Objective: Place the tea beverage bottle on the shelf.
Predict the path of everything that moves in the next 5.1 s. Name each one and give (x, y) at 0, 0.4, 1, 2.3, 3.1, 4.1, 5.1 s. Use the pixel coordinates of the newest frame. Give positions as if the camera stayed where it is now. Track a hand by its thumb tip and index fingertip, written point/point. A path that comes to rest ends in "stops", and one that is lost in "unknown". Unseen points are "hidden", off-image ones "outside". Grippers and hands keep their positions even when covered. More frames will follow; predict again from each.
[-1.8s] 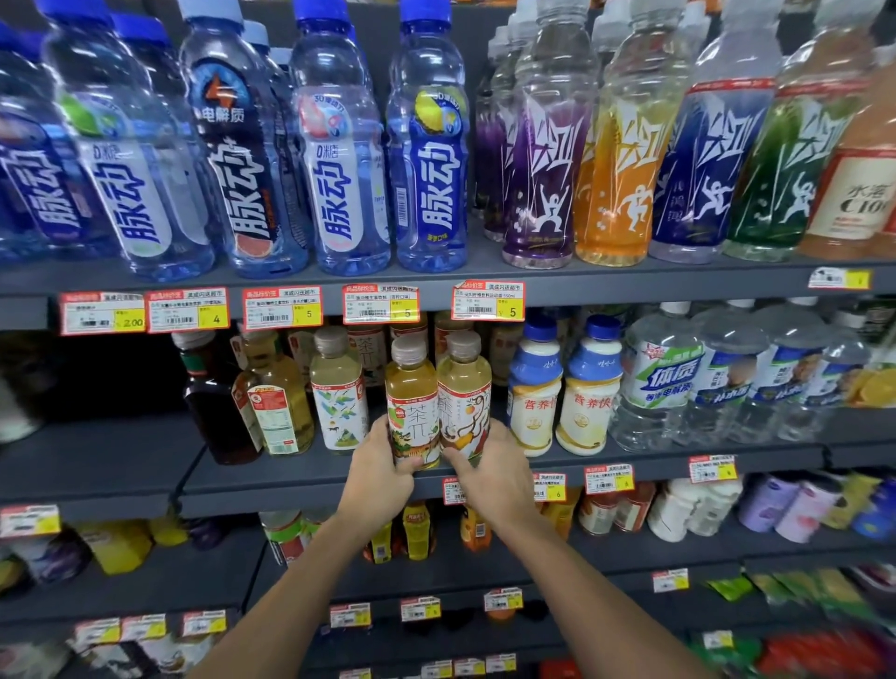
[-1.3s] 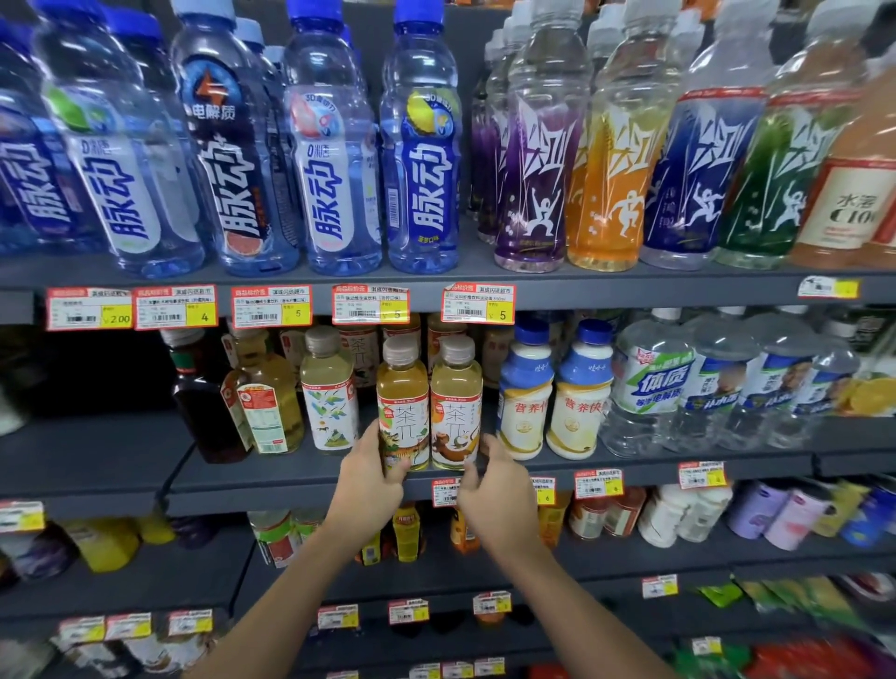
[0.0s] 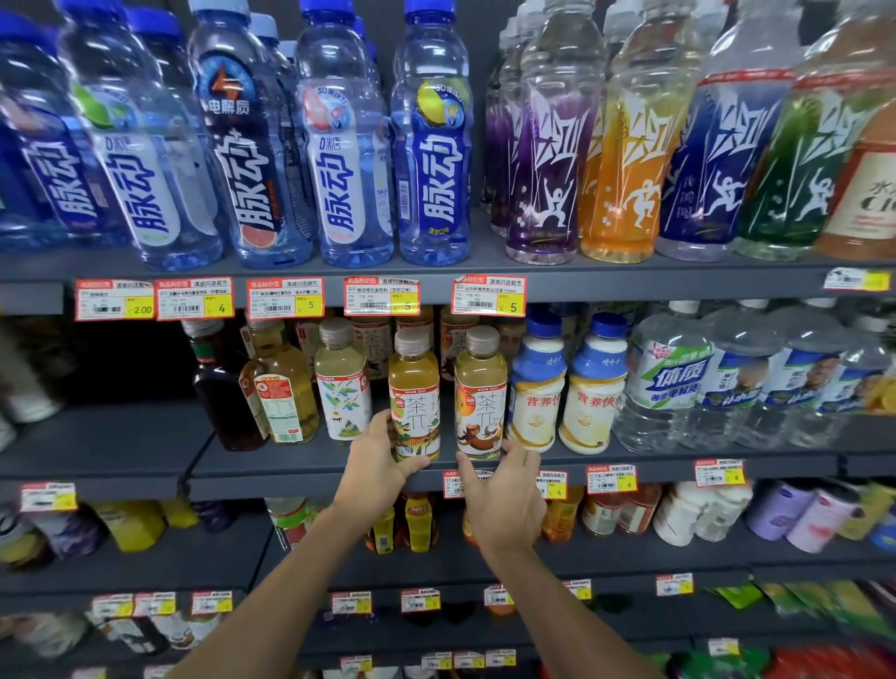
Tea Pi bottle with cyclist label: (343, 384) (343, 384) (343, 384) (354, 397) stops
left hand: (428, 459)/(401, 414) (431, 461)/(403, 415) (429, 462)/(404, 413) (314, 434)/(263, 437) (315, 433)/(269, 438) (305, 446)/(269, 448) (304, 447)/(271, 451)
right hand: (464, 451)/(507, 443) (465, 450)/(508, 442) (465, 448)/(509, 440) (331, 436)/(374, 439) (332, 446)/(377, 441) (332, 447)/(373, 421) (325, 443)/(371, 437)

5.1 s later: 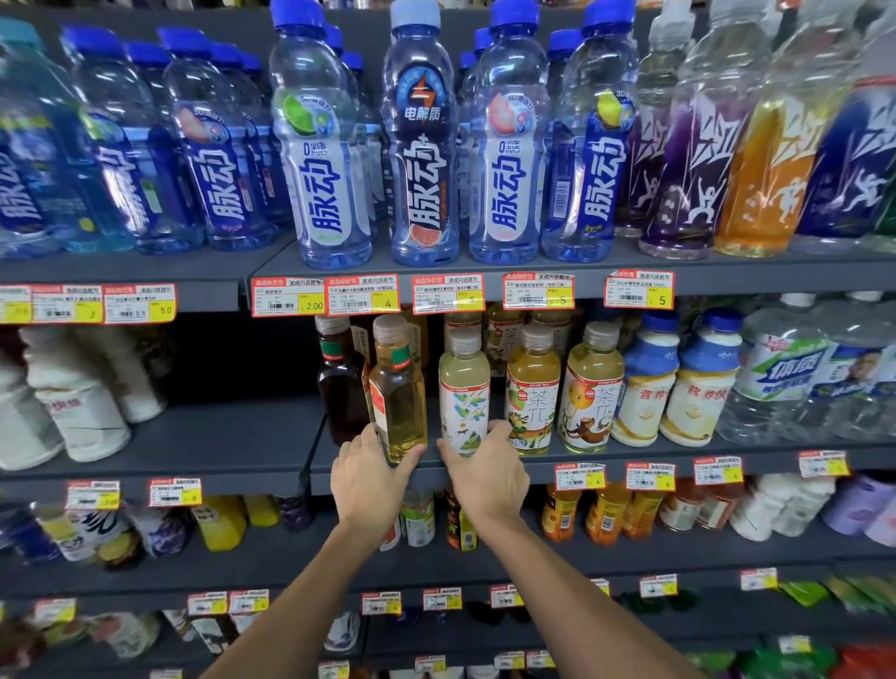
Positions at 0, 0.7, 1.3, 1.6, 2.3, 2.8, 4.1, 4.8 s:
square bottle of golden tea: (398, 392) (398, 391) (400, 391) (402, 391) (408, 393) (414, 390) stops
left hand: (423, 441)/(390, 446) (421, 442)/(391, 442) (421, 443)/(393, 438) (423, 444)/(396, 439) (427, 448)/(399, 431) (437, 437)/(398, 409) (418, 459)/(408, 415) (417, 457)/(398, 411)
right hand: (443, 437)/(486, 432) (454, 446)/(465, 418) (446, 440)/(484, 437) (453, 443)/(499, 433) (455, 452)/(499, 444) (457, 451)/(498, 445) (455, 454)/(495, 443) (460, 455)/(496, 451)

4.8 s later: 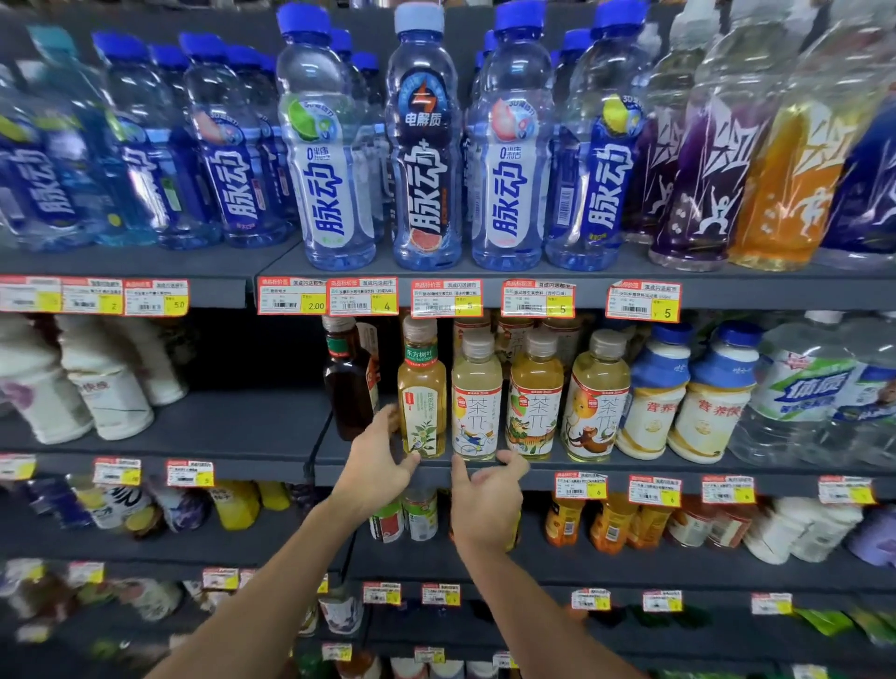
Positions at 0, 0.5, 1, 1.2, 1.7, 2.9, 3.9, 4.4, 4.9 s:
square bottle of dark tea: (350, 384) (350, 380) (360, 382) (362, 386) (361, 386) (372, 388) (366, 389) stops
left hand: (417, 456)/(401, 409) (380, 417)/(325, 404) (374, 428)/(346, 394) (369, 441)/(357, 393) (379, 440)/(344, 398) (379, 447)/(358, 403) (369, 452)/(352, 414) stops
right hand: (459, 457)/(496, 454) (417, 457)/(437, 454) (405, 446)/(429, 458) (406, 448)/(429, 457) (408, 451)/(429, 457) (402, 446)/(446, 444) (392, 444)/(435, 440) stops

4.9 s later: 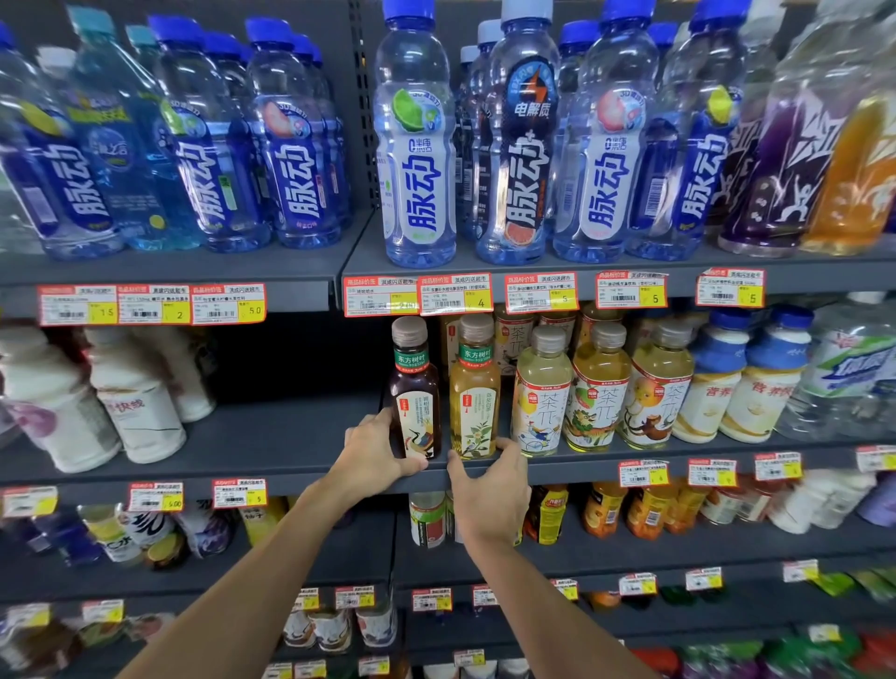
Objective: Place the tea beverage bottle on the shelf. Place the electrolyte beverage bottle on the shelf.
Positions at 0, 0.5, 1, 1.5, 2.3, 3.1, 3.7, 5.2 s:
left hand: (427, 460)/(405, 419) (426, 461)/(403, 421) (427, 456)/(395, 421) (426, 565)/(421, 554) (442, 547)/(415, 526) (440, 545)/(426, 524) (438, 563)/(417, 536) (423, 582)/(413, 543)
right hand: (456, 448)/(496, 441) (457, 447)/(498, 439) (479, 472)/(499, 454) (500, 549)/(506, 547) (458, 545)/(488, 512) (449, 543)/(471, 520) (449, 558)/(469, 525) (459, 580)/(468, 547)

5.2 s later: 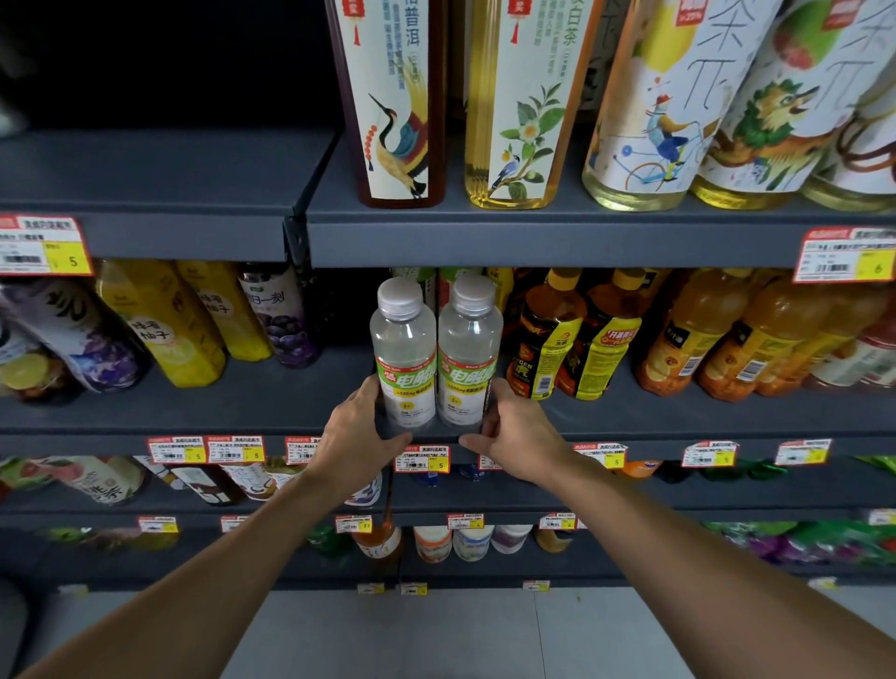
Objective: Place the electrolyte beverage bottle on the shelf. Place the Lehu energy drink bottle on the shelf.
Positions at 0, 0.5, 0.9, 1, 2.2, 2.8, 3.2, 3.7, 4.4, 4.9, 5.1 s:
Lehu energy drink bottle: (545, 336) (545, 336) (545, 336) (545, 336) (549, 341) (553, 344) (552, 353) (549, 369) (533, 364) stops
Lehu energy drink bottle: (605, 336) (605, 336) (605, 336) (605, 336) (608, 337) (624, 347) (625, 350) (616, 355) (606, 356) stops
left hand: (411, 436)/(397, 387) (410, 439)/(397, 391) (416, 442)/(387, 407) (440, 452)/(420, 432) (560, 393)/(538, 364) (573, 387)/(524, 370) (575, 398)/(527, 374) (572, 420)/(514, 398) (553, 415)/(515, 411) stops
right hand: (461, 436)/(476, 397) (455, 430)/(474, 392) (488, 438)/(508, 395) (508, 434)/(522, 400) (572, 371)/(610, 367) (592, 394)/(623, 378) (598, 399)/(612, 384) (602, 407)/(612, 372) (590, 416)/(606, 377) (585, 431)/(602, 371) (578, 420)/(595, 377)

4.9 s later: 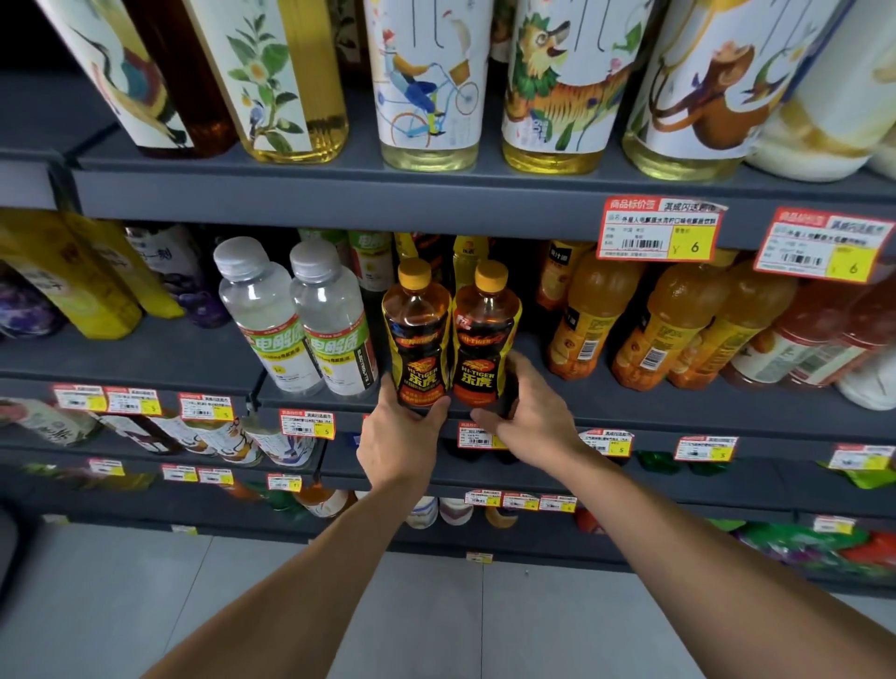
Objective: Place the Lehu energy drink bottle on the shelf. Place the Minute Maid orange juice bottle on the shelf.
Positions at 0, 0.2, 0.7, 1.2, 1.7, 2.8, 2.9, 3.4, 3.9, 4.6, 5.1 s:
Minute Maid orange juice bottle: (591, 319) (591, 319) (591, 319) (591, 319) (591, 319) (579, 329) (579, 335) (583, 331) (583, 318) (584, 334) (582, 334)
Minute Maid orange juice bottle: (668, 328) (668, 328) (668, 328) (668, 328) (668, 328) (647, 330) (643, 333) (642, 328) stops
left hand: (440, 392)/(406, 384) (440, 388)/(407, 381) (432, 396)/(386, 368) (423, 413)/(401, 402) (593, 407)/(566, 375) (595, 378)/(547, 355) (596, 393)/(544, 363) (588, 405)/(547, 368) (590, 395)/(546, 355) (588, 401)/(556, 379) (581, 402)/(554, 369)
right hand: (472, 408)/(499, 349) (466, 397)/(495, 355) (472, 403)/(492, 359) (524, 409)/(541, 370) (632, 386)/(671, 375) (627, 379)/(639, 369) (627, 389)/(635, 360) (615, 391)/(634, 368) (626, 406)/(642, 396) (619, 412)/(627, 364) (624, 409)/(636, 358)

